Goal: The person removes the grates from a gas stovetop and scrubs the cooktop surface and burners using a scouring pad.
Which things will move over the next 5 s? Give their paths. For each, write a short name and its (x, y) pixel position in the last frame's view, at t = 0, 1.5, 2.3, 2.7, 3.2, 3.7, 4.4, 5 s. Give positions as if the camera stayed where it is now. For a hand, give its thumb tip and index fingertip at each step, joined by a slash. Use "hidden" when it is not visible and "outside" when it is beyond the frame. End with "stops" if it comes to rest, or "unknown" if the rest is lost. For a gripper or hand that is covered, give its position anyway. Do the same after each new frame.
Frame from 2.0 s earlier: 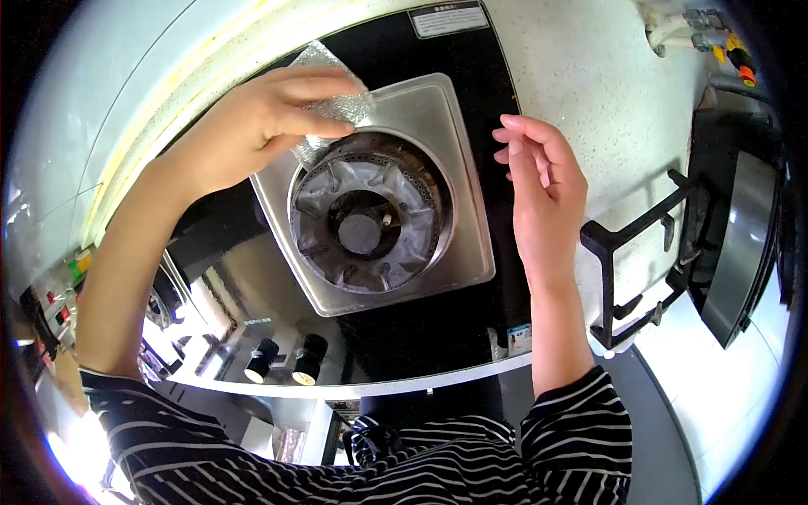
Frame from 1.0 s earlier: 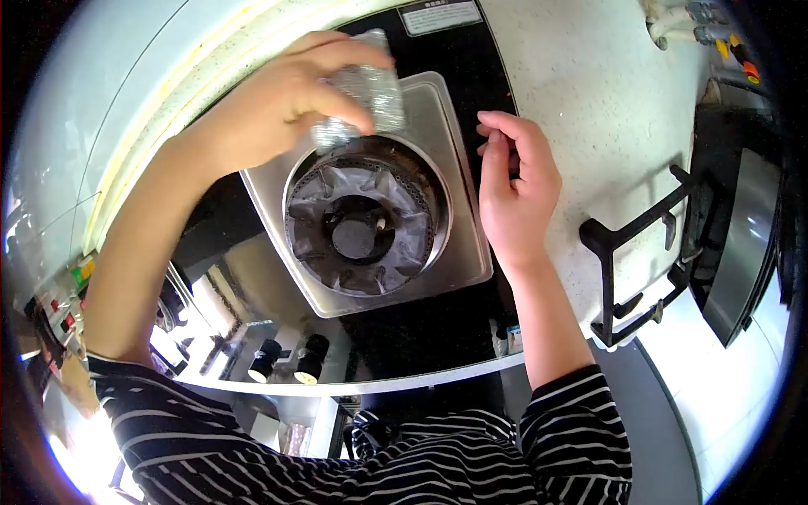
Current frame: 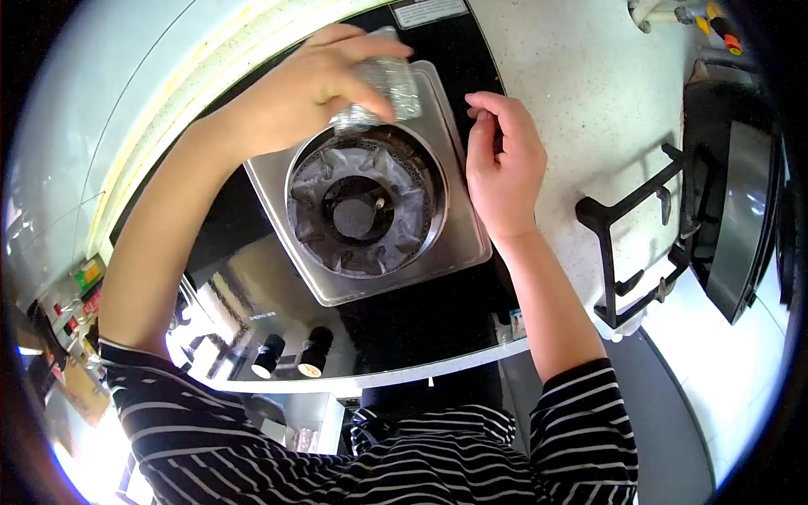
silver mesh scouring pad: (377, 86) (439, 90) (409, 74) (418, 91) (407, 86) (396, 78) (404, 46) (489, 105)
left hand: (342, 98)/(379, 114) (417, 130)/(436, 106) (396, 108)/(411, 71) (408, 113)/(421, 79) (401, 113)/(411, 76) (379, 99)/(400, 67) (394, 61)/(414, 42) (448, 131)/(450, 123)
right hand: (482, 117)/(472, 101) (440, 122)/(459, 94) (416, 102)/(433, 80) (425, 113)/(435, 86) (413, 109)/(424, 79) (403, 85)/(415, 65) (428, 57)/(436, 49) (473, 148)/(483, 137)

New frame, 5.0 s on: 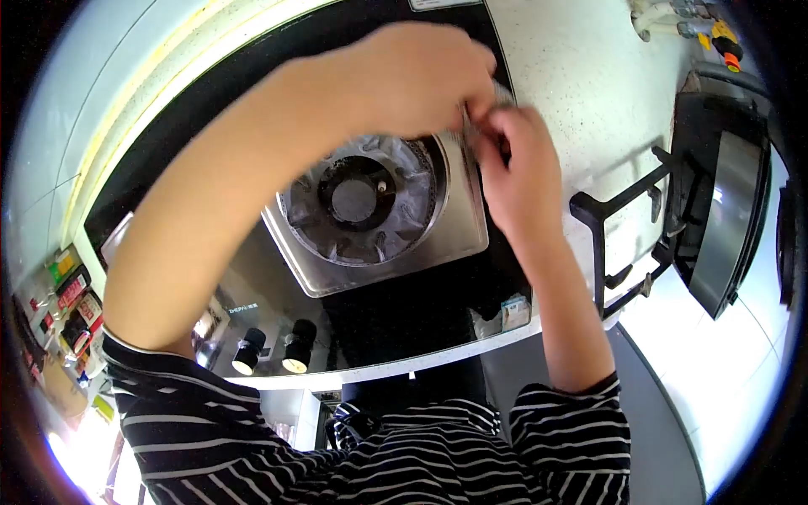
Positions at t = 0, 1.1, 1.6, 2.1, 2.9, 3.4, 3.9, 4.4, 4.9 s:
silver mesh scouring pad: (497, 96) (467, 250) (468, 271) (457, 225) (455, 212) (454, 225) (441, 264) (437, 234) (370, 267)
left hand: (455, 118)/(458, 110) (459, 303)/(482, 264) (456, 324)/(467, 290) (454, 297)/(464, 260) (470, 300)/(470, 258) (471, 307)/(471, 271) (456, 333)/(452, 294) (437, 305)/(428, 253) (384, 301)/(388, 258)
right hand: (477, 137)/(487, 126) (502, 273)/(504, 259) (491, 271)/(489, 256) (473, 226)/(474, 209) (463, 203)/(461, 192) (468, 222)/(459, 214) (433, 265)/(421, 254) (445, 268)/(440, 239) (404, 286)/(403, 251)

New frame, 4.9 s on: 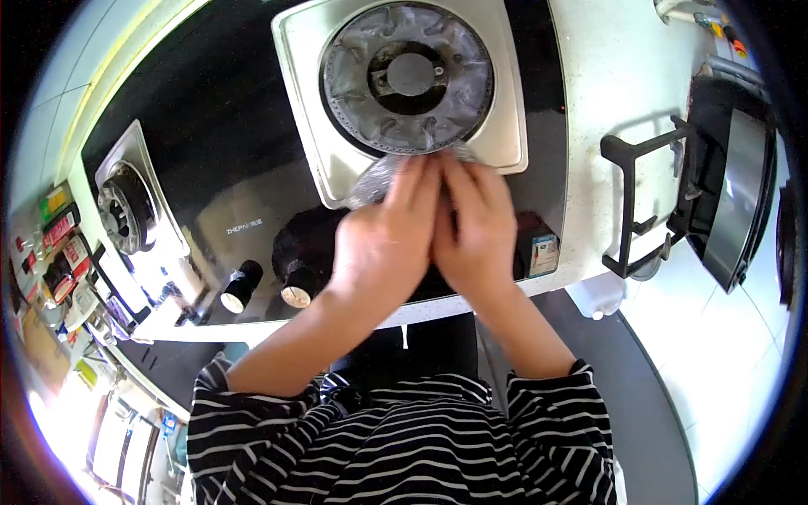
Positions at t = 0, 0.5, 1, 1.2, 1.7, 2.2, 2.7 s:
silver mesh scouring pad: (404, 172) (322, 151) (349, 161) (299, 140) (397, 179) (473, 161) (496, 90)
left hand: (414, 216)/(425, 165) (333, 192)/(362, 149) (367, 212)/(394, 163) (288, 175)/(328, 145) (429, 234)/(442, 161) (496, 236)/(495, 143) (541, 155)/(502, 65)
right hand: (440, 197)/(446, 151) (366, 202)/(373, 152) (408, 204)/(417, 154) (321, 209)/(337, 145) (460, 185)/(455, 145) (513, 143)/(505, 111) (524, 70)/(514, 54)

